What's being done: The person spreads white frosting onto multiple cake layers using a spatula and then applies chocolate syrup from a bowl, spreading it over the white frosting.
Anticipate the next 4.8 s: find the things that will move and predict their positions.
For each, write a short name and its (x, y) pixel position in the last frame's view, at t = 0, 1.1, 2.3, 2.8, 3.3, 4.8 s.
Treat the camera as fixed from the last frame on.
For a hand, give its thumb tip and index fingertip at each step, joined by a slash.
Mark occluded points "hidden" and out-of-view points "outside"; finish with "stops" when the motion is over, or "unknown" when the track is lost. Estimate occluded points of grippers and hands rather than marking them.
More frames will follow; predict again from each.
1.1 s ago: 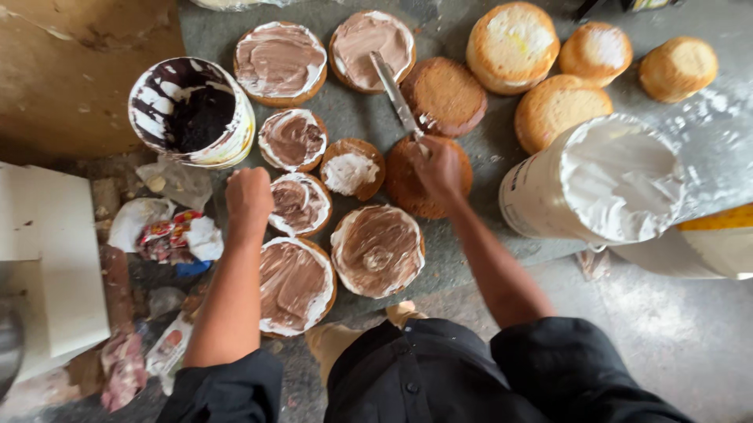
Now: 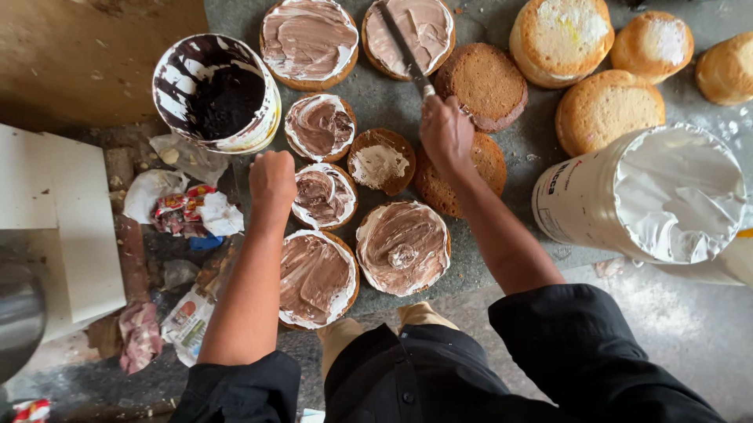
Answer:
long green-handled spatula knife: (426, 89) (457, 124) (474, 104) (471, 95) (428, 113) (689, 347)
chocolate syrup tub: (218, 94) (218, 94) (218, 94) (218, 94) (218, 94) (213, 112)
left hand: (282, 170)/(285, 169) (283, 169)/(286, 168) (423, 190)/(409, 162) (441, 184)/(439, 212) (396, 226)/(397, 242) (216, 135)/(202, 126)
right hand: (429, 106)/(428, 103) (455, 133)/(460, 127) (465, 139)/(476, 118) (478, 84)/(463, 92) outside/(466, 4) (656, 329)/(689, 333)

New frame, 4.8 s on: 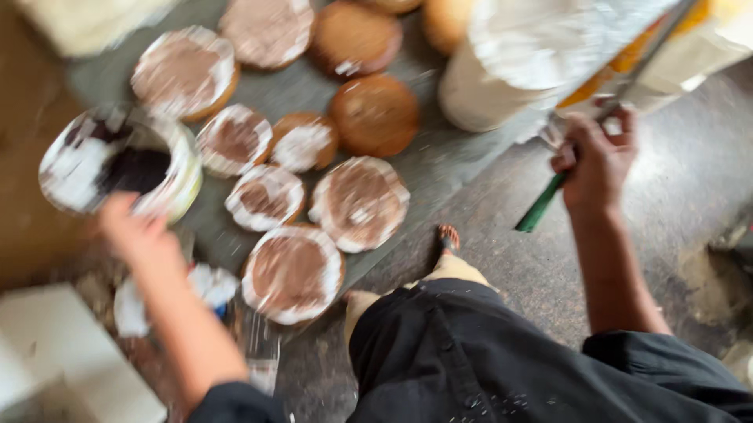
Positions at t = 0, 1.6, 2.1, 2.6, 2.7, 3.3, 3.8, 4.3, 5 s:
long green-handled spatula knife: (602, 115) (724, 78) (549, 73) (506, 92) (507, 87) (524, 69) (507, 96) (505, 106) (491, 140)
chocolate syrup tub: (121, 165) outside outside outside outside outside outside hidden hidden
chocolate-frosted cake layer with center swirl: (359, 204) (359, 204) (359, 204) (359, 204) (359, 204) (384, 187) (391, 193) (384, 185) (326, 254)
left hand: (136, 184)/(120, 186) outside (290, 317)/(278, 318) (321, 271)/(311, 270) (359, 245)/(353, 243) (382, 205)/(373, 214) (364, 219)/(360, 198) (350, 210)/(357, 180) (279, 289)/(291, 246)
right hand: (573, 118)/(597, 106) (710, 72)/(726, 64) (536, 61)/(548, 45) (494, 97)/(500, 82) (494, 92)/(499, 77) (518, 96)/(517, 86) (510, 122)/(510, 114) (511, 141)/(516, 134) (499, 171)/(495, 157)

